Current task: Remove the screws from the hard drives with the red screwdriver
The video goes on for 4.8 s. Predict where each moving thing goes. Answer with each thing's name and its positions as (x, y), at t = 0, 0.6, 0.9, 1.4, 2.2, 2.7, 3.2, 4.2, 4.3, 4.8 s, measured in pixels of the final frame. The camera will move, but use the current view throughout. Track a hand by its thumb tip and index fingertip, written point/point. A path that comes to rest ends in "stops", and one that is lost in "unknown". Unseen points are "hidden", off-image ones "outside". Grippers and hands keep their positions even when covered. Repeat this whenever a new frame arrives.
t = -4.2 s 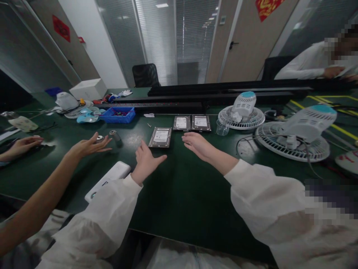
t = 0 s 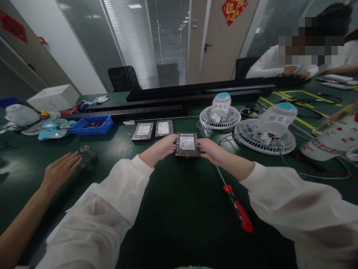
hard drive with white label: (187, 145) (188, 196) (191, 199) (192, 195) stops
red and black screwdriver: (235, 203) (235, 203) (235, 203) (233, 202) (212, 106) (205, 124) (182, 141) (173, 144) stops
left hand: (181, 135)/(181, 137) (169, 199)/(173, 192) (172, 205)/(172, 191) (164, 174)/(169, 168) (169, 172)/(172, 170) (170, 173)/(174, 169) stops
right hand: (192, 136)/(192, 139) (206, 202)/(204, 178) (216, 211)/(211, 185) (226, 204)/(239, 208) (224, 100)/(239, 86) (215, 98)/(214, 114) (186, 131)/(183, 121) (171, 137)/(174, 126) (167, 137)/(177, 128) (174, 136)/(166, 121)

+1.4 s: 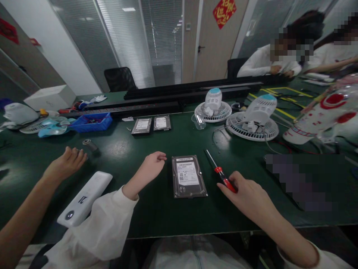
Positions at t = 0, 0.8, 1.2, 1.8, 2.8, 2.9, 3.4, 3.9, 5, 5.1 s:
red and black screwdriver: (223, 176) (202, 93) (197, 111) (178, 121) (171, 125) (170, 124) (172, 125) (167, 125) (174, 123) (173, 123)
left hand: (163, 161)/(167, 156) (168, 159)/(170, 158) (169, 160)/(172, 157) (171, 162)/(174, 157) stops
right hand: (219, 182)/(229, 185) (211, 88)/(223, 76) (205, 88)/(205, 103) (181, 115)/(179, 108) (169, 122)/(171, 113) (166, 122)/(174, 115) (172, 120)/(165, 109) (160, 127)/(159, 111) (170, 124)/(168, 112) (169, 124)/(168, 112)

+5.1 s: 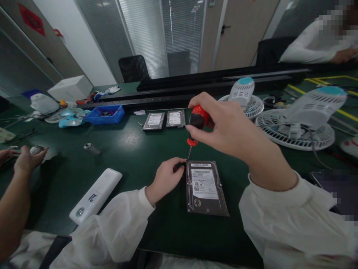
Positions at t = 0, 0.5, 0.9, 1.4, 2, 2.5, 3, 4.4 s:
right hand: (189, 127)/(188, 110) (187, 128)/(188, 113) (187, 128)/(187, 113) (188, 130)/(186, 118) (191, 128)/(188, 114) (189, 129)/(187, 114) (188, 130)/(185, 113) (183, 127)/(184, 111)

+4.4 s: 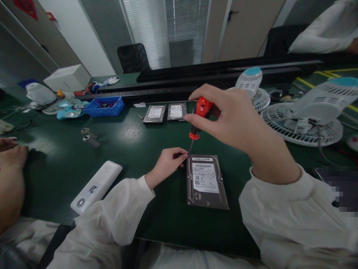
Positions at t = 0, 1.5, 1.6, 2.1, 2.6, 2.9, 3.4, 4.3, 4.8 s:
right hand: (186, 118)/(187, 101) (192, 116)/(189, 106) (192, 116)/(189, 107) (193, 116)/(187, 108) (189, 117)/(184, 102) (186, 120)/(184, 98) (189, 120)/(182, 97) (188, 119)/(192, 108) (195, 120)/(191, 108)

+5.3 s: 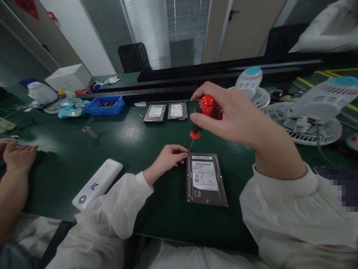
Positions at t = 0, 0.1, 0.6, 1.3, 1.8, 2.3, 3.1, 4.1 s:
right hand: (191, 118)/(194, 107) (191, 115)/(196, 108) (198, 120)/(193, 108) (201, 119)/(198, 107) (196, 116)/(201, 109) (195, 116)/(205, 112) (197, 120)/(199, 111) (197, 121)/(198, 114)

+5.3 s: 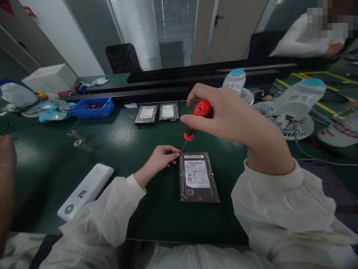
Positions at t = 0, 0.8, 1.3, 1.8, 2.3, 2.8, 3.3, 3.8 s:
red and black screwdriver: (195, 123) (193, 123) (194, 123) (191, 123) (195, 123) (234, 90) (234, 177) (224, 177)
right hand: (185, 121)/(190, 110) (188, 121)/(188, 111) (184, 118)/(189, 110) (186, 117)/(192, 115) (192, 116)/(190, 114) (236, 102)/(242, 70) (246, 195)/(237, 183) (223, 194)/(223, 178)

